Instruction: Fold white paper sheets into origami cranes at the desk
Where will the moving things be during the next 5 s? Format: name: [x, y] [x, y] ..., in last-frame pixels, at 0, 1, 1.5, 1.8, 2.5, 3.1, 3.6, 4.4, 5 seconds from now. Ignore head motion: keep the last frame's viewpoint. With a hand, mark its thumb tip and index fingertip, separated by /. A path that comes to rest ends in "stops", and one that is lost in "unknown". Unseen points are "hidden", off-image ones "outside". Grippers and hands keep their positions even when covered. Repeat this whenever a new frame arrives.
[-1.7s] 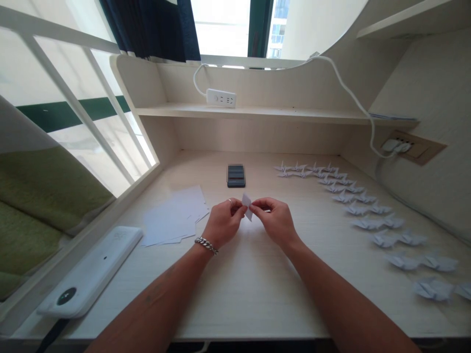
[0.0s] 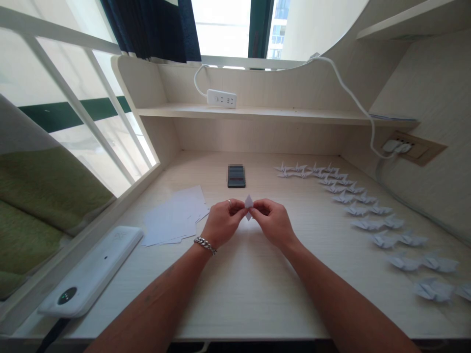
white paper origami crane: [249, 207] [254, 198] [255, 198] [255, 199] [248, 208] [249, 214] stops
left hand: [250, 209]/[249, 209] [251, 209]/[258, 205] [252, 208]/[252, 204] [250, 207]/[253, 205] [249, 207]/[247, 209] [253, 210]/[249, 216] [254, 212]/[249, 216] [255, 217]/[251, 220] [253, 218]/[249, 222]

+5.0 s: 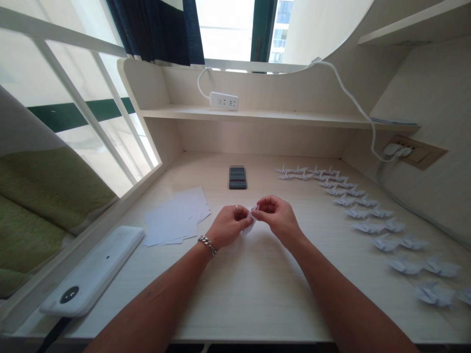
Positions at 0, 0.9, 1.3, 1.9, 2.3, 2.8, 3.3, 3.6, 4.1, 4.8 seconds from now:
white paper origami crane: [251, 218] [252, 217] [252, 218] [251, 212] [247, 212] [245, 215] [249, 209] [245, 212] [250, 207] [251, 211]
left hand: [254, 219]/[250, 223] [253, 222]/[250, 226] [253, 223]/[251, 225] [254, 219]/[251, 223] [251, 210]/[246, 210] [250, 209]/[240, 204] [245, 201]/[240, 198] [252, 210]/[248, 208] [253, 212]/[244, 205] [254, 214]/[250, 210]
right hand: [251, 214]/[258, 205] [251, 214]/[255, 206] [254, 207]/[255, 204] [251, 207]/[253, 209] [247, 215]/[253, 215] [245, 221]/[250, 224] [248, 215]/[252, 218] [247, 214]/[249, 216] [251, 208]/[255, 206] [250, 212]/[252, 209]

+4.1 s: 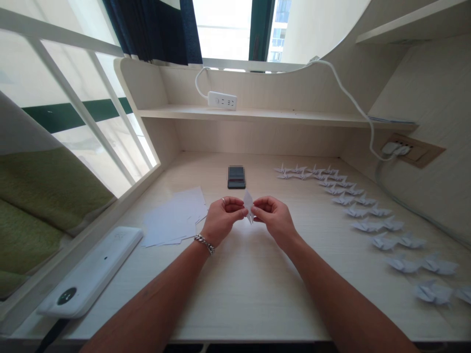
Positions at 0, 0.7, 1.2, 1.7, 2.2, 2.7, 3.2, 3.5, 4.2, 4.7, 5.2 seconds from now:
white paper origami crane: [249, 207] [250, 211] [248, 211] [249, 213] [249, 213] [248, 213] [249, 213] [246, 209] [248, 207] [249, 213] [249, 217]

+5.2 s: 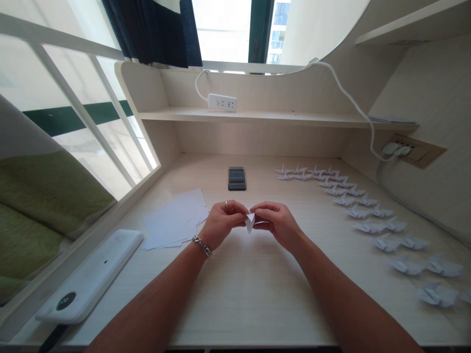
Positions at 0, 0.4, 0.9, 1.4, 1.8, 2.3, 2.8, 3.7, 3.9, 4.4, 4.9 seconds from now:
white paper origami crane: [250, 220] [249, 218] [245, 220] [248, 214] [249, 215] [247, 208] [246, 205] [248, 204] [248, 204] [249, 207] [249, 209]
left hand: [251, 217]/[248, 214] [252, 213]/[252, 210] [247, 213]/[248, 216] [252, 211]/[251, 211] [252, 216]/[251, 221] [246, 207]/[241, 202] [250, 209]/[244, 205] [250, 208]/[246, 205] stops

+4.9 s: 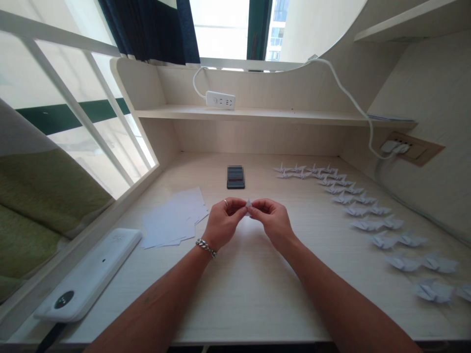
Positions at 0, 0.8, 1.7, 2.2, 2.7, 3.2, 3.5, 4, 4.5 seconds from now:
left hand: [250, 208]/[247, 205] [251, 212]/[248, 203] [254, 210]/[253, 203] [248, 205]/[244, 206] [251, 208]/[251, 206] [251, 209]/[249, 209] [253, 209]/[250, 210] [254, 214]/[251, 217] [252, 211]/[249, 213]
right hand: [248, 208]/[250, 207] [250, 207]/[255, 202] [254, 205]/[256, 206] [252, 205]/[251, 203] [250, 210]/[248, 206] [250, 213]/[255, 206] [251, 214]/[250, 212] [255, 213]/[250, 217] [253, 212]/[248, 216]

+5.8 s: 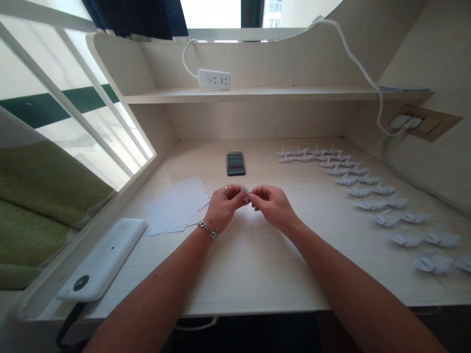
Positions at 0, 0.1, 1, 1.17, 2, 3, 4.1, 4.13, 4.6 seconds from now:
white paper origami crane: [246, 194] [246, 194] [248, 195] [248, 194] [249, 198] [247, 194] [249, 199] [249, 200] [247, 205]
left hand: [250, 191]/[248, 194] [251, 191]/[248, 195] [253, 193]/[250, 193] [251, 193]/[244, 191] [252, 194]/[246, 197] [243, 190]/[234, 186] [250, 196]/[247, 198] [250, 195]/[246, 198] [248, 203]/[246, 213]
right hand: [247, 195]/[250, 199] [248, 195]/[250, 199] [249, 196]/[252, 201] [251, 190]/[253, 196] [248, 193]/[249, 197] [252, 189]/[252, 192] [251, 198]/[251, 207] [251, 198]/[251, 208] [250, 204]/[253, 213]

